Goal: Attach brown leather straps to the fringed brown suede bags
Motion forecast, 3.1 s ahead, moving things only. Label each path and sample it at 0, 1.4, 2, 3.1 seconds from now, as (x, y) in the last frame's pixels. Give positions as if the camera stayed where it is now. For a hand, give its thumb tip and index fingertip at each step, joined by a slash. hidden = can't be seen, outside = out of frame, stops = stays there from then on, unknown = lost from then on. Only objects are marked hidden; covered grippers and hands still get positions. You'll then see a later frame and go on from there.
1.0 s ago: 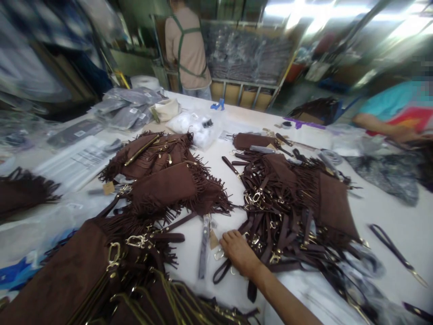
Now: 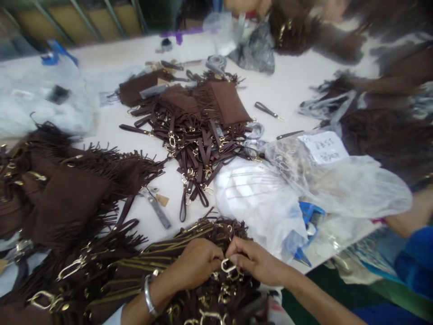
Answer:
brown leather strap with gold clasp: (231, 265) (234, 270) (236, 270) (237, 273)
right hand: (234, 262)/(233, 265) (235, 268)/(232, 260) (238, 277)/(235, 269) (244, 273)/(245, 278)

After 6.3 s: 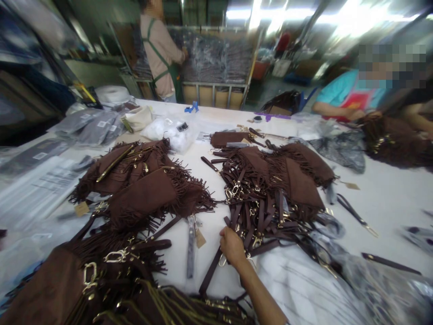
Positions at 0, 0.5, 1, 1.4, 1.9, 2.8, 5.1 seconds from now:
brown leather strap with gold clasp: (213, 267) (215, 271) (273, 302) outside outside outside hidden
right hand: (228, 239)/(224, 235) (220, 236)/(219, 239) (258, 274)/(254, 257) outside outside outside (243, 265)/(237, 255)

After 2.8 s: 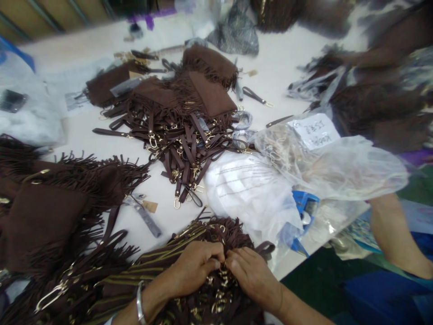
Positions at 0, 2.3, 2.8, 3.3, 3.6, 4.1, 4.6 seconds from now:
brown leather strap with gold clasp: hidden (180, 196) (180, 197) (176, 214) (224, 249) (231, 259) (229, 262)
right hand: (231, 268)/(227, 269) (189, 197)/(182, 194) (162, 201)/(167, 197) (169, 211)/(175, 213) (224, 240)/(216, 243) (225, 254)/(227, 254) (225, 255)/(228, 251)

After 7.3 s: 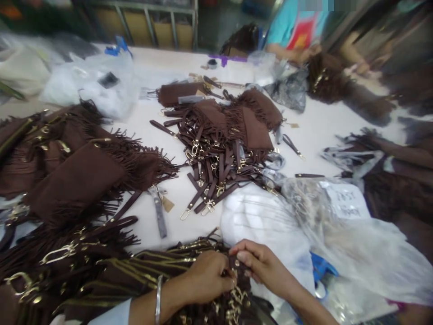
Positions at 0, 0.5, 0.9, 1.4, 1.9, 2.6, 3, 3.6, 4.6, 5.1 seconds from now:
brown leather strap with gold clasp: (239, 267) (271, 298) (259, 295) (252, 295) (265, 282) (267, 279) (244, 293) hidden hidden hidden
brown leather strap with gold clasp: (196, 197) (196, 197) (196, 197) (196, 197) (196, 197) (196, 197) (196, 197) (193, 206) (233, 285) (237, 268)
left hand: (231, 283)/(236, 289) (233, 282)/(239, 287) (233, 281)/(239, 287) (234, 280)/(239, 285) (234, 280)/(238, 285) (236, 278)/(235, 282) (235, 291)/(231, 297) (245, 306)/(233, 296) (228, 273)/(224, 271) (219, 278)/(226, 262)
right hand: (237, 252)/(232, 258) (259, 315)/(250, 300) (258, 300)/(251, 290) (251, 300)/(244, 291) (253, 298)/(244, 298) (248, 290)/(241, 290) (242, 267)/(243, 274) (189, 210)/(191, 212) (247, 296)/(241, 293) (247, 269)/(239, 265)

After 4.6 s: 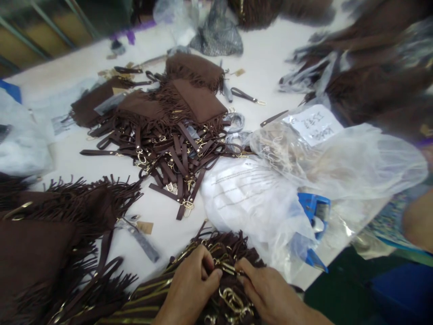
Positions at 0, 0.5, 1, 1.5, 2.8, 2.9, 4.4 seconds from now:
brown leather strap with gold clasp: (233, 270) (230, 254) (253, 287) (248, 283) (266, 268) (276, 269) (254, 280)
left hand: (215, 270)/(211, 270) (207, 281)/(211, 259) (212, 290)/(221, 264) (220, 286)/(228, 255) (233, 271)/(239, 257) (233, 273)/(237, 255) (235, 266)/(233, 275)
right hand: (244, 279)/(238, 279) (232, 256)/(224, 255) (254, 290)/(256, 301) (251, 288)/(246, 292) (262, 278)/(251, 269) (253, 284)/(243, 282) (248, 268)/(248, 271)

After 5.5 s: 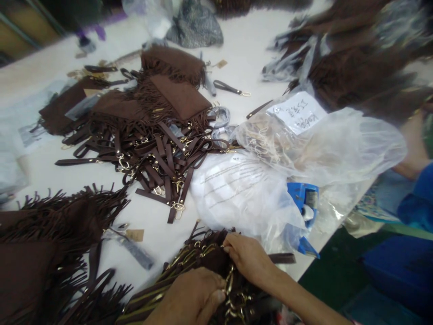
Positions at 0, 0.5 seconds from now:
left hand: (220, 292)/(224, 302) (211, 273)/(217, 272)

